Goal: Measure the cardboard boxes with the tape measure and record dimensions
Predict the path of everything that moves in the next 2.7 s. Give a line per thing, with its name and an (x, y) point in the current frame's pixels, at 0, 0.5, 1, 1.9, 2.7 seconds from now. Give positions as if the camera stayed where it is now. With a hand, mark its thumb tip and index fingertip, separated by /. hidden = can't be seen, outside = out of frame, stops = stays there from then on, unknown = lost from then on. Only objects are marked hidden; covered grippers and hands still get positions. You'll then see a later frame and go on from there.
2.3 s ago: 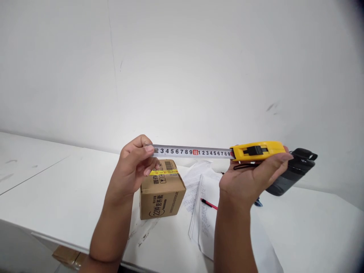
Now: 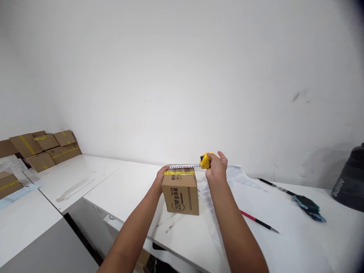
yellow tape measure: (205, 161) (198, 160) (198, 160) (182, 164) (180, 166)
right hand: (207, 154)/(218, 153) (198, 154)/(208, 153) (197, 154)/(206, 152) (180, 160)/(180, 160) (177, 174)/(175, 162)

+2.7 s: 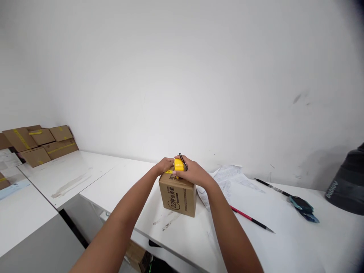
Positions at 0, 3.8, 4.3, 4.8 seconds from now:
yellow tape measure: (179, 165) (187, 152) (194, 149) (216, 143)
small printed cardboard box with yellow tape: (177, 193) hidden (168, 186) (153, 197)
right hand: (176, 172)/(175, 161) (179, 161)/(187, 140) (188, 161)/(203, 149) (204, 147)/(232, 137)

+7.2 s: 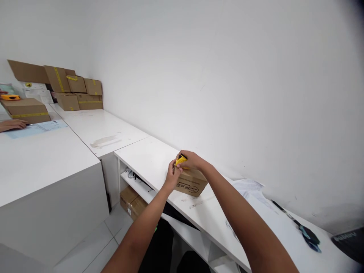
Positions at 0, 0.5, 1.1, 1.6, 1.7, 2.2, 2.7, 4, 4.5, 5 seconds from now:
yellow tape measure: (181, 160) (182, 161) (186, 163) (190, 163) (195, 165) (194, 166) (185, 161) (186, 161) (186, 162) (194, 163)
right hand: (180, 165)/(178, 159) (181, 165)/(180, 160) (183, 168)/(183, 162) (187, 169)/(188, 163) (191, 170)/(192, 164) (192, 170)/(193, 164) (183, 166)/(183, 160) (185, 166)/(185, 160) (184, 166)/(185, 159) (192, 169)/(193, 163)

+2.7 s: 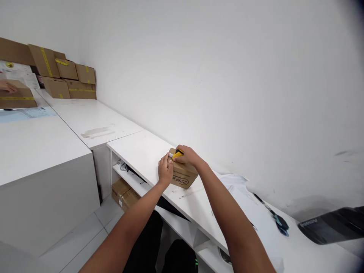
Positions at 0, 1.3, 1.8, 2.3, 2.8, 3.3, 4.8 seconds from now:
yellow tape measure: (177, 155) (178, 155) (178, 156) (186, 157) (189, 159) (192, 159) (175, 154)
right hand: (175, 159)/(176, 153) (177, 160)/(178, 154) (176, 159)/(178, 153) (184, 163)/(185, 156) (187, 164)/(189, 158) (189, 165)/(191, 159) (173, 158)/(172, 153)

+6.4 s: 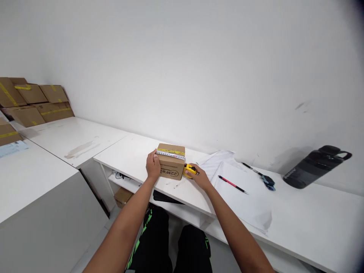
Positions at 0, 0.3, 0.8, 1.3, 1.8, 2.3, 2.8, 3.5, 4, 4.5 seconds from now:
yellow tape measure: (191, 170) (190, 170) (186, 171) (186, 172) (186, 172) (186, 172) (187, 169) (193, 163) (190, 155) (190, 154)
left hand: (154, 155)/(157, 149) (154, 155)/(156, 149) (153, 151)/(156, 146) (157, 149)/(157, 150) (159, 148)/(158, 151) (156, 148)/(153, 148) (152, 148)/(151, 150) (156, 151)/(156, 152) stops
right hand: (187, 171)/(188, 166) (186, 173)/(187, 167) (184, 175)/(187, 168) (184, 175)/(187, 169) (184, 176)/(187, 168) (183, 176)/(186, 169) (182, 174)/(184, 167) (188, 169)/(189, 160) (180, 160)/(179, 153) (179, 158)/(181, 150)

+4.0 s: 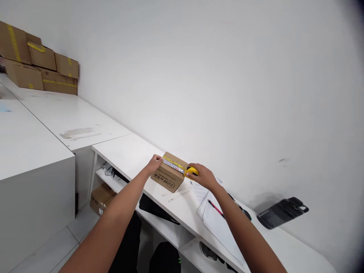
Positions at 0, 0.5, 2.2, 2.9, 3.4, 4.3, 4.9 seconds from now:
yellow tape measure: (192, 171) (192, 170) (166, 158) (171, 152) stops
left hand: (163, 159)/(161, 160) (163, 157)/(162, 159) (160, 168)/(159, 165) (162, 164)/(161, 163) stops
right hand: (187, 173)/(187, 167) (187, 172)/(188, 164) (161, 157)/(167, 149) (179, 147)/(180, 150) (199, 162)/(208, 165) (222, 202)/(220, 208) (223, 203)/(227, 203)

